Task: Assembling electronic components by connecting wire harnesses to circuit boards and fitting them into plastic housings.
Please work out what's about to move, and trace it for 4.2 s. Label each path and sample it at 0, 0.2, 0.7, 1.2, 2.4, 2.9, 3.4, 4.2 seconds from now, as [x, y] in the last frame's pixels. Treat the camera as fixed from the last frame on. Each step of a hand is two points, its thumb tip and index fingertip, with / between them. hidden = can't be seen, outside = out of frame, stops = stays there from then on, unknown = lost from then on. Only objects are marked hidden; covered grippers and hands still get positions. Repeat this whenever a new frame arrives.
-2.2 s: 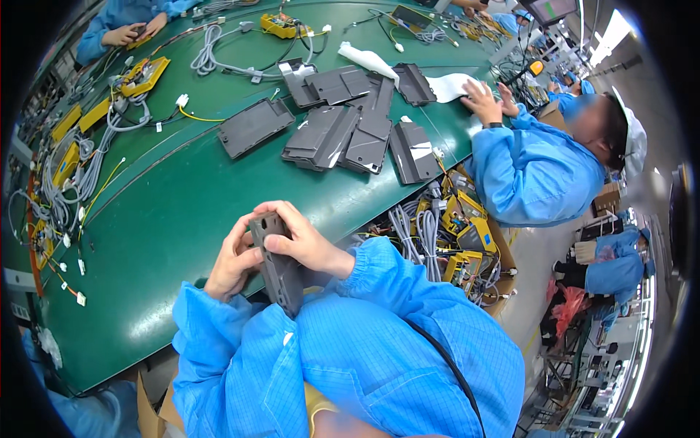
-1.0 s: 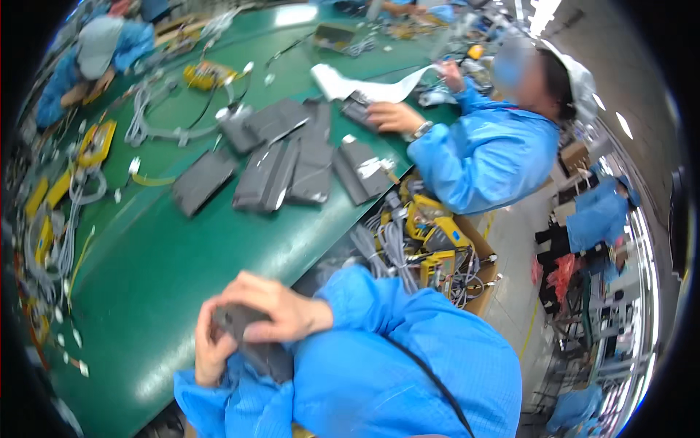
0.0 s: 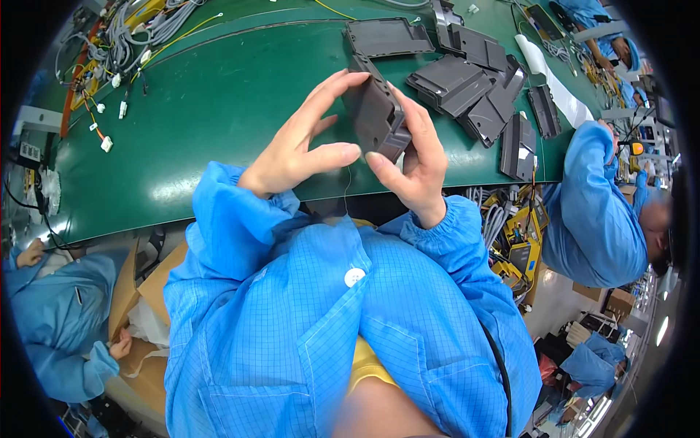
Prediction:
dark gray plastic cover: [448, 83] [448, 83] [448, 83] [448, 83] [448, 83] [456, 58] [442, 128] [400, 186]
dark gray plastic cover: [448, 90] [448, 90] [448, 90] [448, 90] [448, 90] [456, 63] [446, 134] [421, 192]
dark gray plastic cover: [372, 113] [367, 116] [357, 168] [364, 195] [351, 79] stops
dark gray plastic cover: [384, 115] [377, 116] [369, 170] [372, 197] [426, 44] stops
left hand: [355, 155]/[354, 75] [366, 131]/[356, 73] [371, 204]/[366, 114] [375, 219]/[372, 147] [413, 75]/[408, 49] [443, 80]/[430, 45] [414, 186]/[423, 121] [401, 226]/[410, 108]
right hand: [365, 158]/[390, 91] [359, 164]/[383, 102] [382, 172]/[389, 125] [365, 162]/[371, 140] [483, 91]/[499, 81] [497, 97]/[513, 86] [448, 142]/[489, 89] [383, 272]/[437, 153]

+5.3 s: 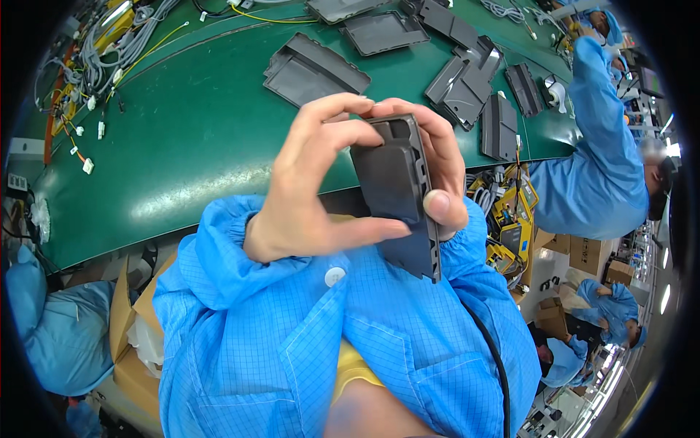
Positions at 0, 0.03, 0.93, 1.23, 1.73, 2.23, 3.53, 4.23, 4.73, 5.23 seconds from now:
yellow housing with circuit board and cables: hidden hidden hidden hidden outside outside outside [202, 49] [160, 40] [190, 187]
dark gray plastic cover: [394, 192] [393, 192] [361, 204] [340, 185] [349, 113] [357, 51] stops
dark gray plastic cover: [416, 195] [414, 195] [392, 209] [383, 202] [455, 101] [419, 65] stops
left hand: [391, 214]/[368, 118] [394, 211]/[373, 119] [369, 205]/[371, 150] [353, 205]/[346, 163] [387, 51]/[397, 30] [342, 21]/[327, 5] [154, 47]/[149, 75] [183, 59]/[157, 58] [110, 24]/[108, 19] [185, 118]/[204, 103]
right hand: [436, 208]/[396, 99] [435, 203]/[396, 96] [387, 174]/[382, 130] [379, 196]/[385, 140] [451, 64]/[463, 47] [445, 84]/[473, 71] [351, 130]/[356, 110] [355, 128]/[358, 107] [350, 128]/[356, 106] [355, 122]/[358, 103]

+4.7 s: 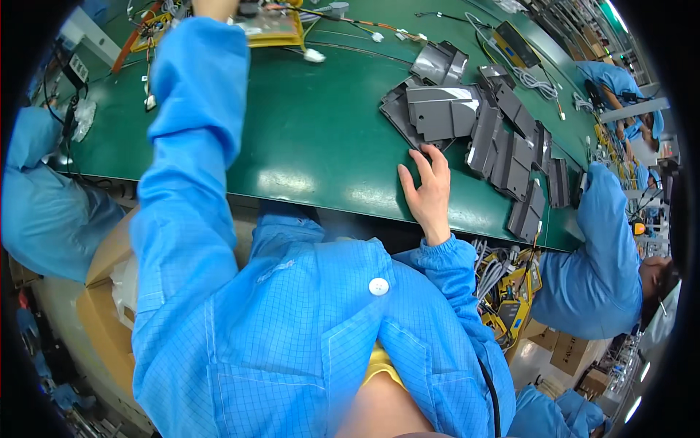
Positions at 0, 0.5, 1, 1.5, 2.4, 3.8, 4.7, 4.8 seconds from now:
yellow housing with circuit board and cables: [268, 24] [252, 162] [283, 203] [267, 204] [286, 188] [279, 180] stops
left hand: outside [274, 102]/[293, 98] [284, 149]/[294, 134] [258, 164]/[244, 145] [297, 149]/[301, 133] [284, 135]/[285, 127] [279, 128]/[279, 130] [279, 132]/[277, 134]
right hand: [402, 169]/[413, 152] [407, 166]/[415, 151] [251, 153]/[241, 137] [301, 126]/[287, 84] [338, 145]/[323, 132] [325, 130]/[302, 119] [319, 133]/[296, 120] [320, 135]/[296, 122]

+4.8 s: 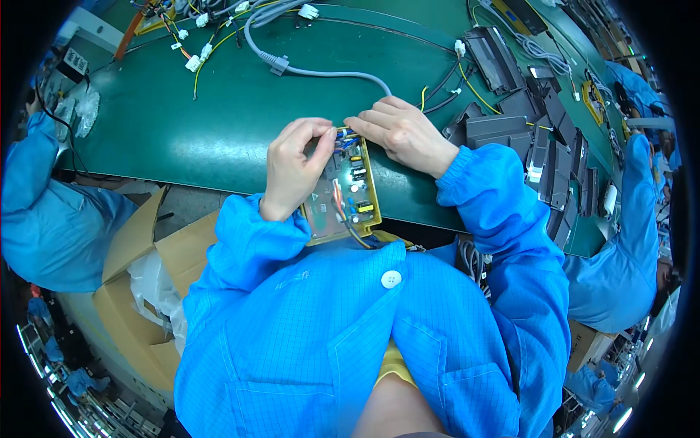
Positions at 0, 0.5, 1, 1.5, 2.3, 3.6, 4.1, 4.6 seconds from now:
yellow housing with circuit board and cables: [340, 188] [345, 160] [366, 116] [358, 106] [352, 104] [367, 110] [371, 125] [376, 123]
dark gray plastic cover: [499, 132] [499, 132] [499, 132] [499, 132] [499, 132] [502, 142] [498, 123] [503, 116]
left hand: [331, 133]/[328, 134] [328, 98]/[324, 103] [336, 56]/[328, 49] [385, 156]/[393, 122] [372, 150]/[370, 141] [363, 131]/[363, 73] [374, 149]/[356, 69] [380, 151]/[353, 72]
right hand: [375, 135]/[350, 121] [390, 122]/[379, 94] [395, 185]/[391, 181] [422, 156]/[419, 145] [408, 146]/[395, 135] [498, 144]/[521, 135] [481, 115]/[509, 103] [490, 117]/[513, 99]

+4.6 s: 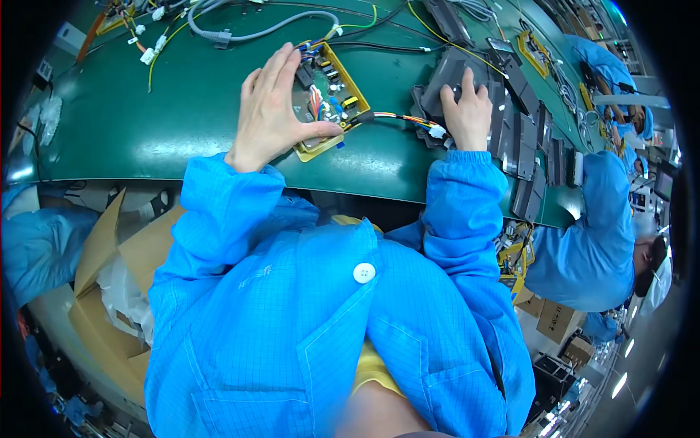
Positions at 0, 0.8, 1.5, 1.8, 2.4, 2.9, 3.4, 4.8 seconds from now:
yellow housing with circuit board and cables: [323, 99] [334, 118] [331, 122] [330, 122] [330, 120] [330, 120] [334, 120] [339, 124]
dark gray plastic cover: [457, 85] [349, 88] [344, 89] [336, 93] [337, 92] [338, 90] [342, 88] [351, 96]
left hand: [329, 127]/[298, 49] [351, 114]/[329, 68] [334, 130]/[316, 77] [307, 121]/[304, 56] [313, 118]/[311, 58] [313, 117]/[314, 59] [315, 117]/[316, 59] [322, 118]/[328, 57]
right hand: [444, 89]/[468, 71] [357, 98]/[356, 50] [347, 92]/[339, 50] [348, 98]/[330, 61] [352, 102]/[330, 67] [354, 105]/[333, 69] [355, 106]/[336, 69] [355, 107]/[348, 68]

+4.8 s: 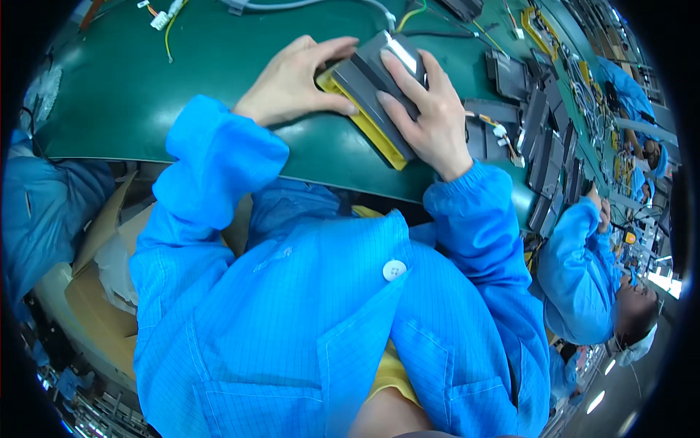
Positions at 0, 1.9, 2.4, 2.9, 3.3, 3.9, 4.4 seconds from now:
yellow housing with circuit board and cables: [364, 120] [394, 187] [394, 203] [405, 202] [366, 139] [361, 162] [406, 125]
dark gray plastic cover: [383, 93] [441, 187] [451, 203] [448, 199] [405, 131] [384, 132] [432, 154]
left hand: [346, 112]/[359, 44] [406, 285]/[387, 80] [399, 314]/[398, 88] [430, 308]/[415, 86] [403, 137]/[387, 82] [374, 102]/[371, 113] [409, 166]/[382, 97]
right hand: [385, 104]/[383, 61] [397, 204]/[489, 154] [403, 221]/[496, 174] [409, 210]/[495, 161] [393, 132]/[432, 83] [375, 142]/[414, 82] [444, 166]/[497, 134]

